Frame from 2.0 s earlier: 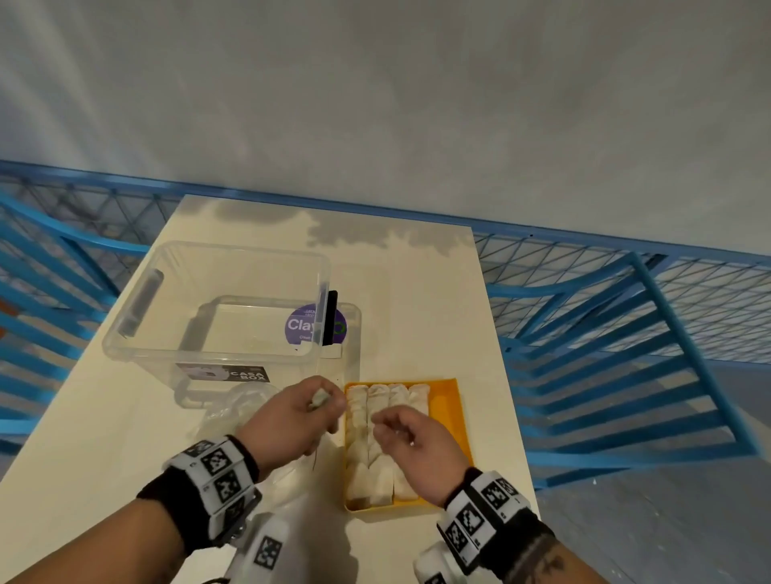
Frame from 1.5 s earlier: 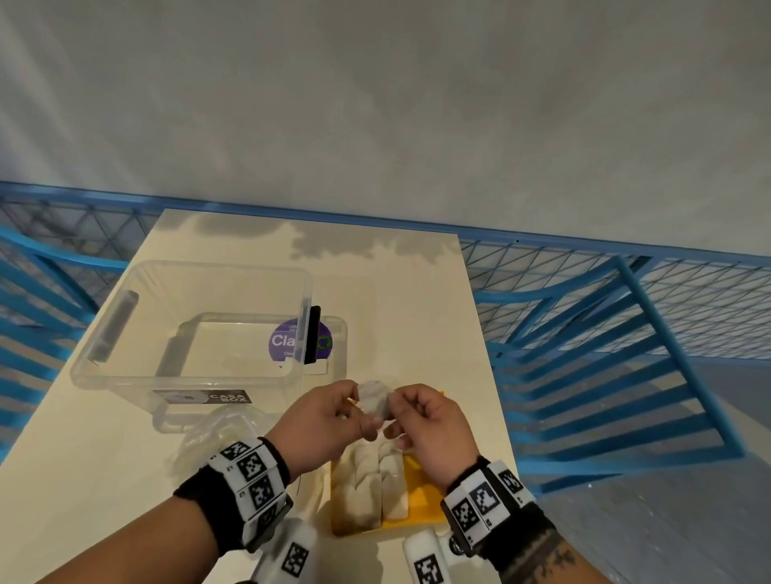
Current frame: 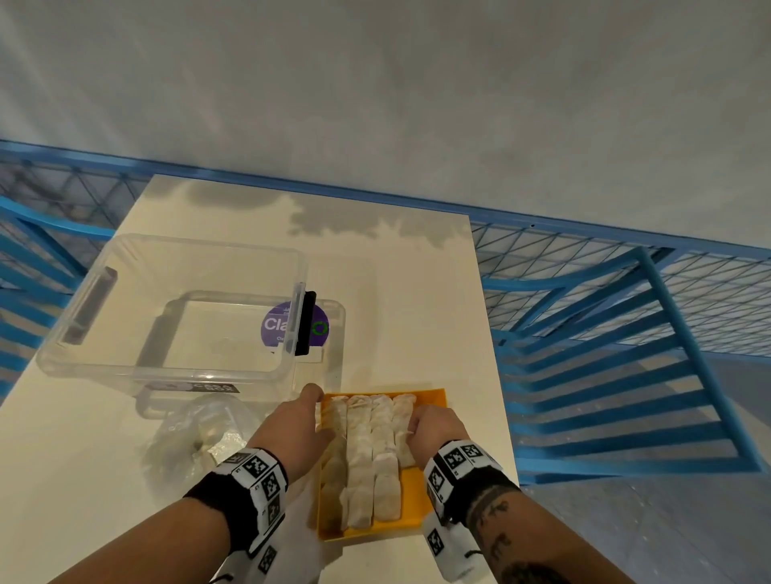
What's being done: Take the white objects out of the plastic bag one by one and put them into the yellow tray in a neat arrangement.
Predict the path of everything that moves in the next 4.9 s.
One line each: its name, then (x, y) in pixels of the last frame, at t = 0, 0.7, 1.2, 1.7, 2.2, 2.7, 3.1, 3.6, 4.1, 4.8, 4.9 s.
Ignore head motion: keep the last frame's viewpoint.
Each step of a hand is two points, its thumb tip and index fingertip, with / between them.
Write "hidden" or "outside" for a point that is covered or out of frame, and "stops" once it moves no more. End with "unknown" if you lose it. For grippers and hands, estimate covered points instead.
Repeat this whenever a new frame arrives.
clear plastic bag: (202, 443) (202, 443) (202, 443) (202, 443) (202, 443) (202, 443) (202, 443) (230, 477) (238, 469) (234, 461) (237, 467)
small white pouch: hidden (360, 447) (375, 450) (412, 449) (407, 462) stops
left hand: (333, 424)/(325, 397) (357, 410)/(379, 417) (367, 467)/(377, 449) (334, 427)/(340, 399) (325, 440)/(326, 393) (327, 442)/(329, 392) (305, 427)/(316, 404) (194, 473)/(166, 477) (180, 466)/(154, 436) (226, 454)/(218, 446) (227, 456)/(219, 456)
right hand: (417, 435)/(413, 433) (356, 484)/(349, 434) (377, 447)/(376, 461) (423, 438)/(417, 431) (413, 458)/(414, 452) (410, 467)/(417, 447) (402, 473)/(410, 465) (378, 536)/(390, 545) (376, 530)/(390, 546) stops

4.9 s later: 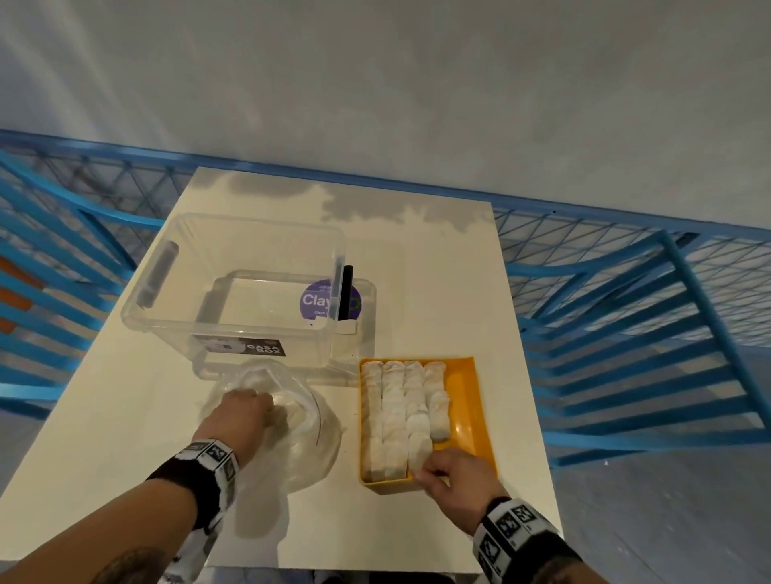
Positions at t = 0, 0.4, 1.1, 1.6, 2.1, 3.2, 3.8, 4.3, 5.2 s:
clear plastic bag: (284, 421) (292, 419) (262, 401) (262, 401) (262, 401) (262, 401) (262, 401) (262, 401) (278, 417)
small white pouch: hidden hidden (408, 392) (445, 412) (446, 438) hidden hidden hidden hidden
small white pouch: hidden hidden hidden hidden hidden (399, 383) (423, 384) (442, 444) (442, 434)
left hand: (275, 412)/(268, 413) (263, 369)/(275, 376) (399, 370)/(383, 377) (389, 384)/(383, 380) (367, 400)/(359, 369) (397, 385)/(391, 346) (397, 389)/(399, 379) (364, 419)/(367, 376) (263, 410)/(277, 407)
right hand: (415, 476)/(426, 490) (413, 476)/(424, 490) (397, 398)/(403, 401) (451, 396)/(447, 395) (447, 427)/(444, 422) (398, 388)/(405, 383) (437, 381)/(437, 379) (454, 456)/(443, 451) (416, 476)/(424, 484)

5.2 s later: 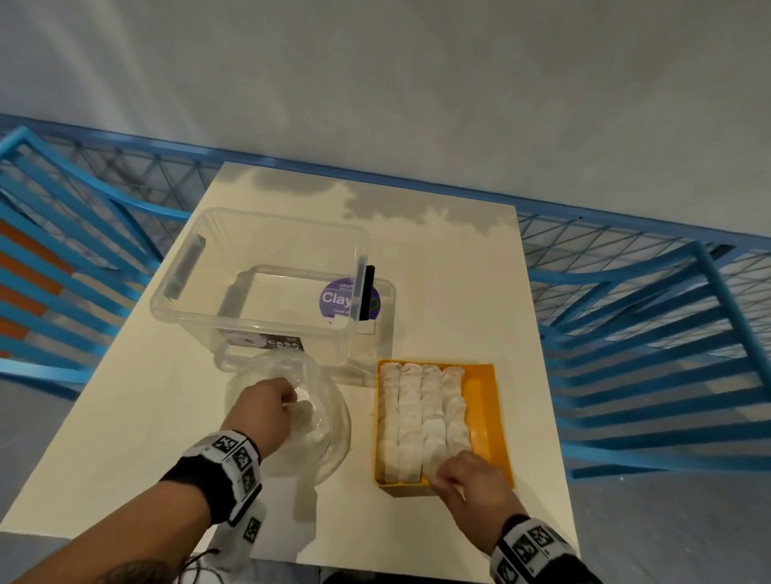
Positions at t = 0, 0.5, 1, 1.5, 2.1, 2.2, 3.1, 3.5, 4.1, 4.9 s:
clear plastic bag: (296, 414) (300, 413) (298, 415) (304, 416) (290, 417) (293, 414) (281, 394) stops
small white pouch: hidden hidden hidden hidden hidden hidden (458, 416) (471, 394) (479, 399) (475, 380)
left hand: (281, 405)/(294, 403) (328, 432)/(312, 406) (312, 413)/(306, 413) (283, 398)/(293, 386) (312, 418)/(306, 427) (306, 414)/(301, 422) (458, 406)/(448, 380) (468, 380)/(464, 389) (389, 378)/(376, 347) (402, 373)/(390, 342)
right hand: (431, 481)/(438, 490) (435, 479)/(436, 484) (433, 478)/(434, 481) (433, 476)/(433, 477) (435, 476)/(433, 480) (434, 477)/(433, 481) (467, 405)/(468, 405) (473, 398)/(480, 377) (486, 384)/(479, 383) (480, 365)/(485, 361)

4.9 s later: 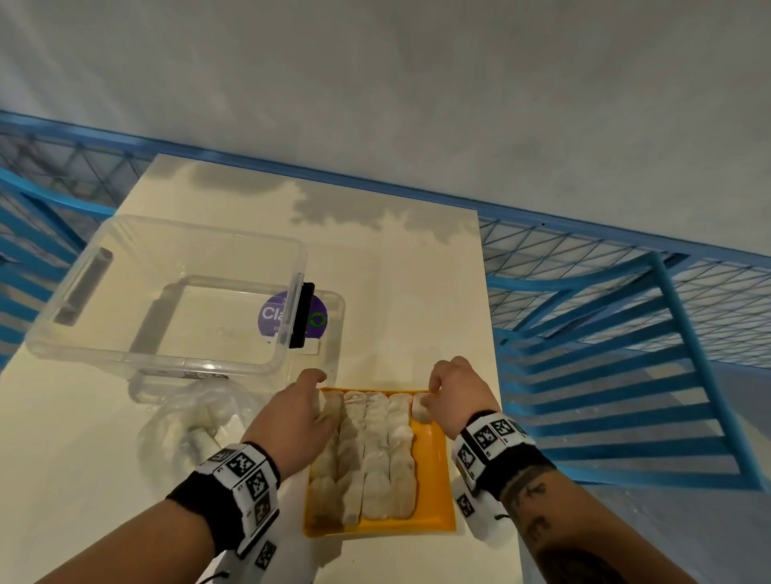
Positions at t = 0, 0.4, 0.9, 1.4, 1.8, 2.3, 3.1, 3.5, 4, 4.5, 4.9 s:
clear plastic bag: (195, 434) (195, 434) (195, 434) (195, 434) (195, 434) (195, 434) (215, 459) (205, 464) (189, 471) (198, 492) (202, 491)
small white pouch: hidden (372, 411) (393, 428) (421, 433) (420, 421) (417, 415) (422, 420) stops
left hand: (337, 408)/(327, 371) (368, 434)/(377, 372) (339, 435)/(352, 410) (323, 445)/(328, 402) (326, 444)/(328, 400) (326, 444)/(329, 400) (177, 412)/(176, 397) (157, 438)/(157, 447) (125, 454)/(99, 421) (199, 467)/(202, 462) (198, 458)/(207, 448)
right hand: (426, 393)/(432, 388) (366, 415)/(372, 413) (402, 429)/(398, 425) (432, 427)/(426, 426) (432, 409)/(425, 402) (431, 405)/(423, 397) (345, 518)/(348, 527) (220, 461)/(258, 406) (247, 438)/(246, 406) (235, 482)/(232, 456) (239, 452)/(242, 448)

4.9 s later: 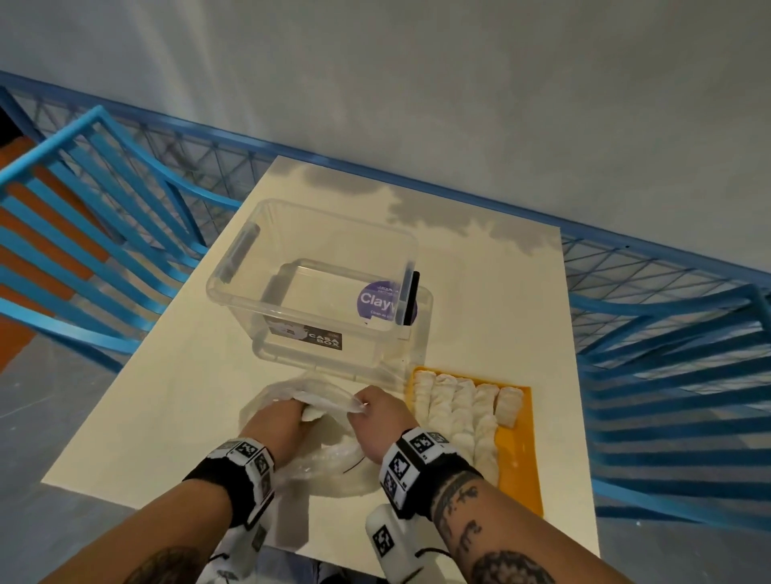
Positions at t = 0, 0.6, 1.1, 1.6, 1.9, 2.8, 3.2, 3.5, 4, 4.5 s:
clear plastic bag: (318, 436) (318, 430) (313, 435) (316, 417) (302, 405) stops
small white pouch: hidden hidden hidden hidden (332, 376) (529, 457) (517, 441) (513, 427) hidden hidden
small white pouch: (312, 413) (293, 408) (304, 412) (229, 376) (289, 369) (415, 409) (418, 412) (417, 411) (436, 397) (476, 434)
left hand: (310, 410)/(314, 405) (302, 402)/(294, 415) (310, 420)/(307, 421) (259, 371)/(261, 385) (321, 362)/(331, 369) (419, 410)/(412, 405) (419, 423)/(410, 403) (419, 423)/(408, 399) (441, 405)/(426, 402) (467, 441)/(460, 450)
right hand: (353, 407)/(352, 406) (359, 387)/(359, 378) (348, 420)/(351, 402) (343, 395)/(359, 376) (351, 376)/(357, 360) (536, 438)/(528, 437) (523, 422)/(512, 422) (517, 404)/(509, 406) (482, 398)/(476, 381) (471, 431)/(464, 423)

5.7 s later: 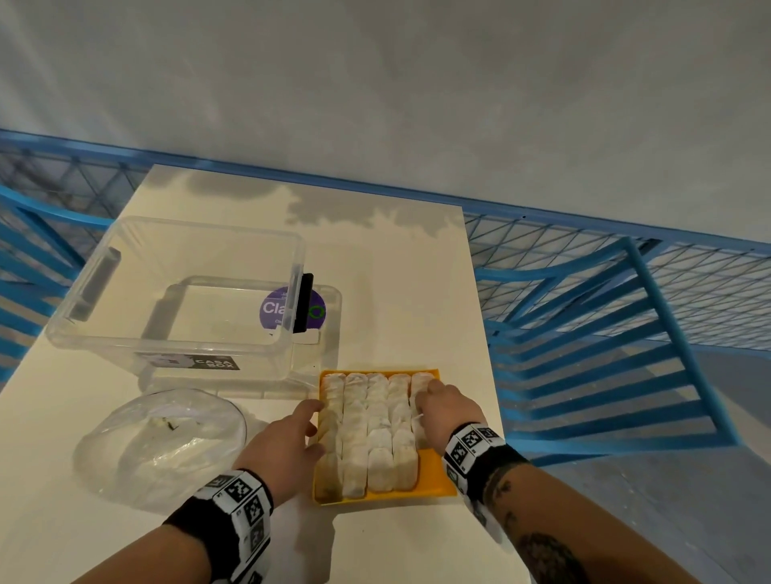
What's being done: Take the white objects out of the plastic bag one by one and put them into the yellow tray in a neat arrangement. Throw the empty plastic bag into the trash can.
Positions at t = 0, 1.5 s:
small white pouch: (420, 430) (422, 408)
left hand: (324, 439)/(326, 402) (76, 465)/(48, 425)
right hand: (431, 421)/(423, 405) (323, 469)/(324, 434)

